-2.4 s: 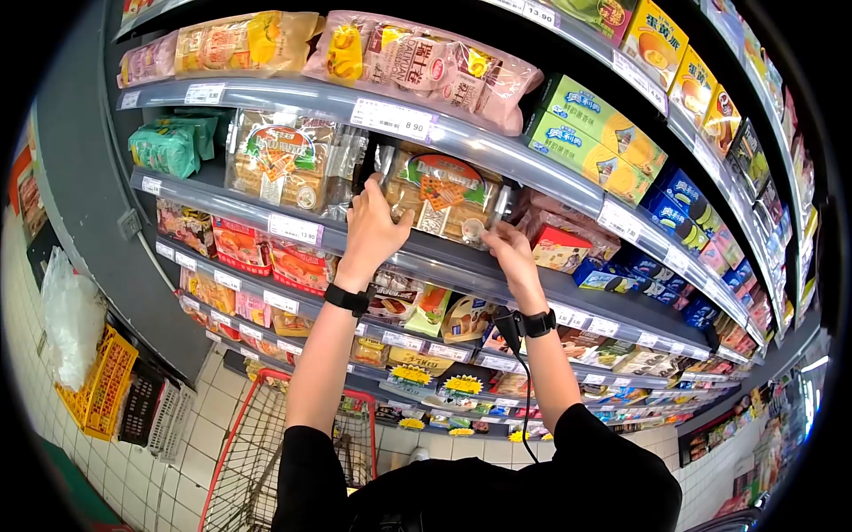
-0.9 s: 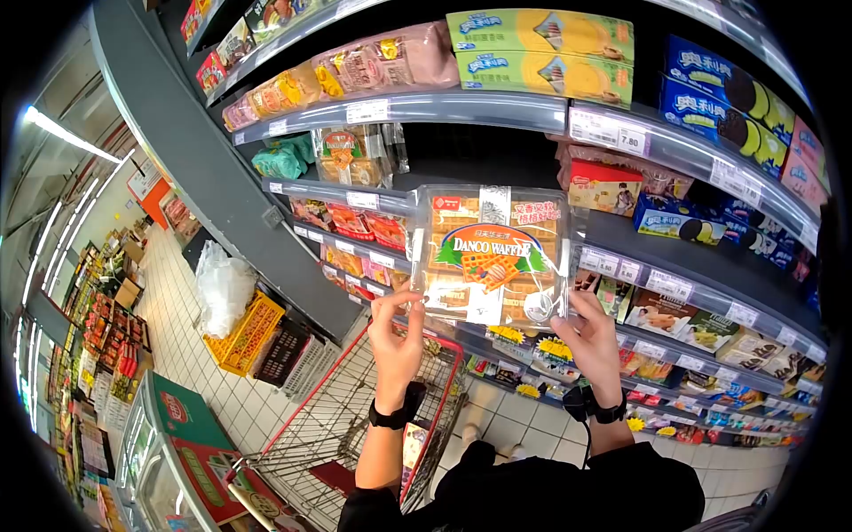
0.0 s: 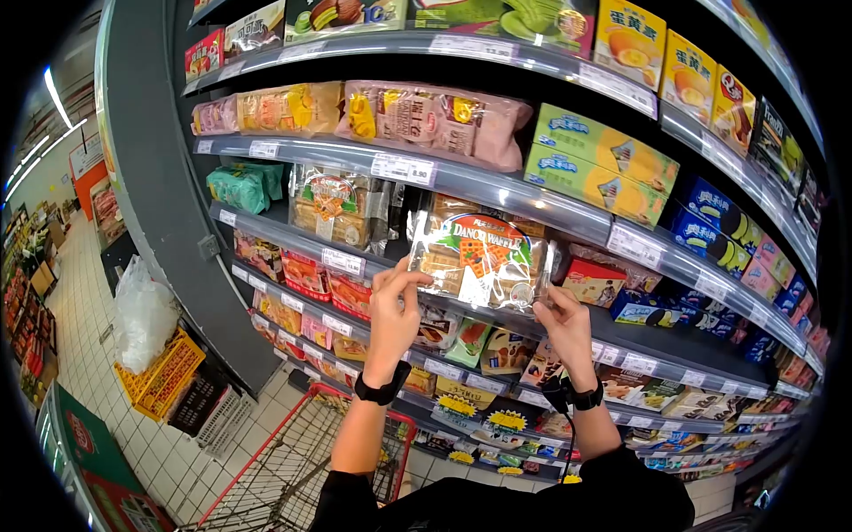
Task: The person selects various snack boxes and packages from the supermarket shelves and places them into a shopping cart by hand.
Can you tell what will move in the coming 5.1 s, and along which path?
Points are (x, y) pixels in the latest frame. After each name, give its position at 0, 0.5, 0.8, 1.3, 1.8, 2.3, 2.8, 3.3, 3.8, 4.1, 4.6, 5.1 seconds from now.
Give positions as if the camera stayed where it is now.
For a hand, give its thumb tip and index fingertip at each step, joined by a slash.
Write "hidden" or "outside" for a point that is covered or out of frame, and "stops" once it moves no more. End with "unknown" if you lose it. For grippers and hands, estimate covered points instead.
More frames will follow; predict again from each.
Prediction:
clear Danco waffle pack: (481, 258) (463, 233) (460, 229) (474, 234) stops
red-rimmed shopping cart: (313, 472) (313, 472) (313, 472) (313, 472) (313, 472) (312, 517) (303, 517) (273, 499) (240, 501) (220, 498) (202, 492) (198, 498)
left hand: (412, 279)/(425, 278) (409, 251)/(418, 239) (410, 252)/(415, 235) (416, 261)/(420, 249) (362, 495)/(342, 490) outside outside outside outside outside outside outside
right hand: (537, 303)/(541, 280) (500, 272)/(512, 255) (494, 261)/(510, 248) (510, 266)/(533, 242) (411, 456)/(401, 436) (424, 508)/(409, 492) (410, 516)/(412, 500) (365, 508)/(368, 495) (300, 508)/(305, 497) (273, 516)/(277, 505) (251, 519)/(255, 509) (234, 519)/(239, 509)

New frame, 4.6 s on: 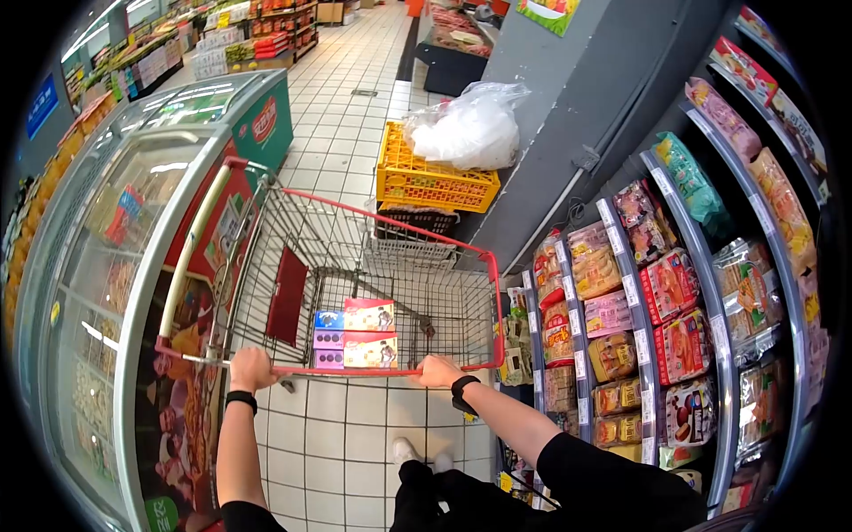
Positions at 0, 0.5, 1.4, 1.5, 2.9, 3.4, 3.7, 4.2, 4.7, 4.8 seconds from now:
red-rimmed shopping cart: (357, 286) (346, 279) (315, 235) (313, 227) (361, 232) stops
clear Danco waffle pack: (748, 295) (748, 295) (748, 295) (748, 295) (748, 295) (748, 295) (748, 295) (748, 295) (740, 270) (741, 270)
left hand: (286, 374)/(259, 366) (270, 349)/(248, 343) (244, 305)/(228, 301) (240, 295)/(224, 291) (512, 358)/(511, 339) (653, 350)/(654, 341) (716, 284)/(718, 277) (730, 240)/(729, 217) (728, 234)/(729, 228) (728, 233)/(730, 229)
right hand: (412, 374)/(421, 370) (398, 359)/(406, 353) (380, 313)/(382, 313) (372, 308)/(375, 308) (603, 427)/(601, 426) (689, 430)/(688, 428) (734, 373)/(736, 370) (757, 306)/(764, 321) (751, 306)/(755, 308) (753, 306)/(756, 308)

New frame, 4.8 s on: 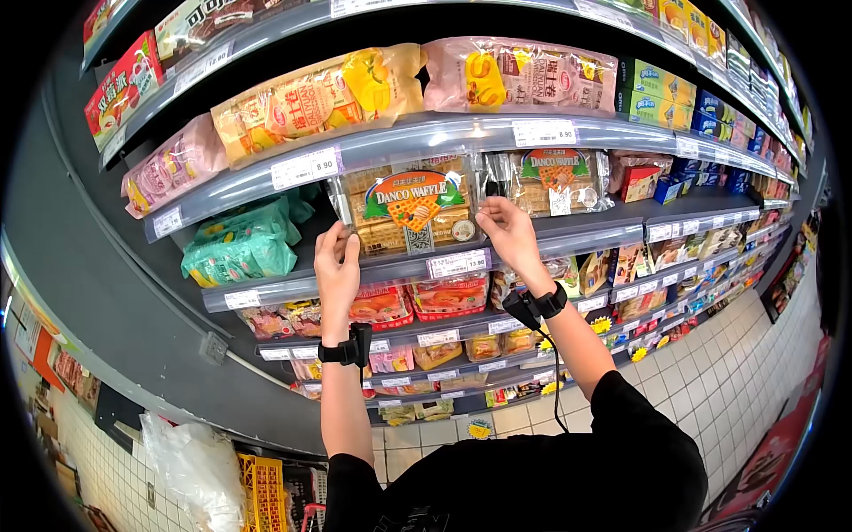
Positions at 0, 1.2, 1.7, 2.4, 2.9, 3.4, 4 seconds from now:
clear Danco waffle pack: (410, 206) (573, 447) outside outside outside outside outside
left hand: (353, 234)/(343, 220) (509, 511)/(493, 497) outside outside outside outside outside
right hand: (479, 212)/(481, 199) (600, 417)/(598, 409) outside/(509, 516) outside outside (397, 531)/(395, 522) outside

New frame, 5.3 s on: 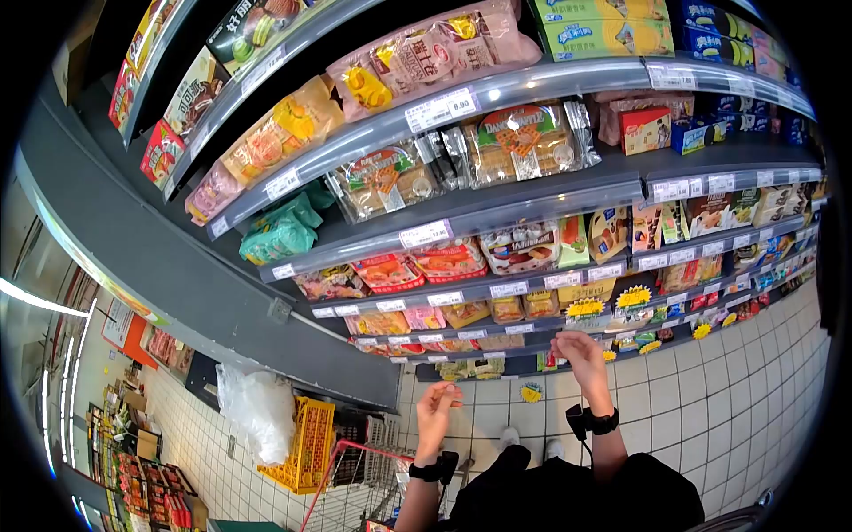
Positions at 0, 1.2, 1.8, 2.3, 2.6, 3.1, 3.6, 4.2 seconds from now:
clear Danco waffle pack: (386, 180) (373, 182) (353, 203) (342, 274) (361, 323) (394, 364) (376, 443) (379, 492)
left hand: (451, 384)/(454, 382) (345, 207)/(324, 198) (310, 235)/(310, 227) (298, 315)/(305, 308) (331, 378)/(325, 365) (361, 426)/(348, 413) (375, 479)/(371, 472) outside
right hand: (560, 338)/(558, 333) (407, 178)/(439, 152) (381, 197)/(397, 183) (380, 262)/(389, 255) (421, 322)/(419, 302) (464, 364)/(458, 337) (389, 431)/(386, 415) (363, 477)/(363, 469)

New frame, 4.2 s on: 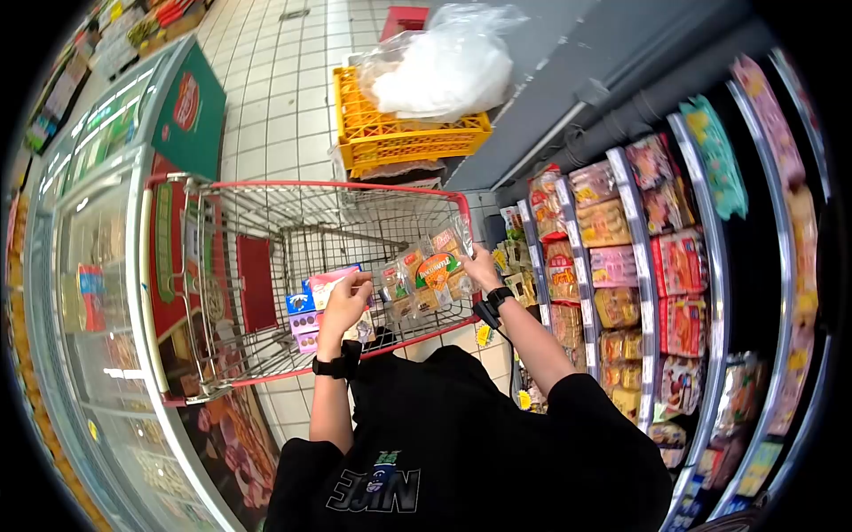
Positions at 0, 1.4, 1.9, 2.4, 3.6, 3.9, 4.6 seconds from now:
clear Danco waffle pack: (430, 270) (410, 275) (420, 280) stops
left hand: (369, 283)/(370, 275) (391, 279)/(390, 275) (480, 242)/(482, 241) (564, 283)/(564, 283) (693, 234)/(691, 229) (715, 155)/(712, 150) (710, 109)/(701, 97)
right hand: (460, 252)/(466, 245) (426, 259)/(435, 264) (504, 255)/(501, 249) (625, 276)/(620, 269) (724, 345)/(728, 340) (747, 267)/(754, 261) (728, 179)/(740, 193)

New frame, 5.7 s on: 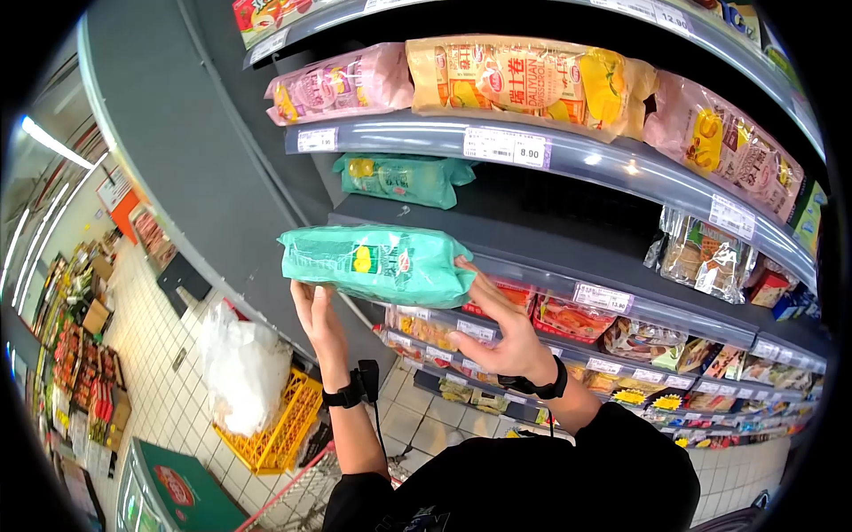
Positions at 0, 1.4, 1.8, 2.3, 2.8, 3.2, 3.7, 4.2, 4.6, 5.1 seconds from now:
teal Swiss roll bag: (378, 263) (340, 501) (350, 492) (357, 485) (356, 484) (363, 483) (363, 483) hidden hidden hidden
left hand: (317, 284)/(303, 258) (311, 511)/(329, 502) (328, 503)/(345, 500) (344, 491)/(357, 494) (342, 485)/(355, 488) (314, 471)/(319, 468) (400, 409)/(407, 407) (405, 339)/(411, 337) (328, 222)/(332, 220) (342, 162)/(328, 158)
right hand: (457, 331)/(461, 273) (345, 514)/(335, 493) (340, 503)/(339, 483) (349, 493)/(354, 477) (344, 489)/(345, 484) (346, 457)/(344, 454) (465, 371)/(455, 368) (547, 316)/(537, 296) (464, 237)/(469, 200) (394, 191)/(432, 165)

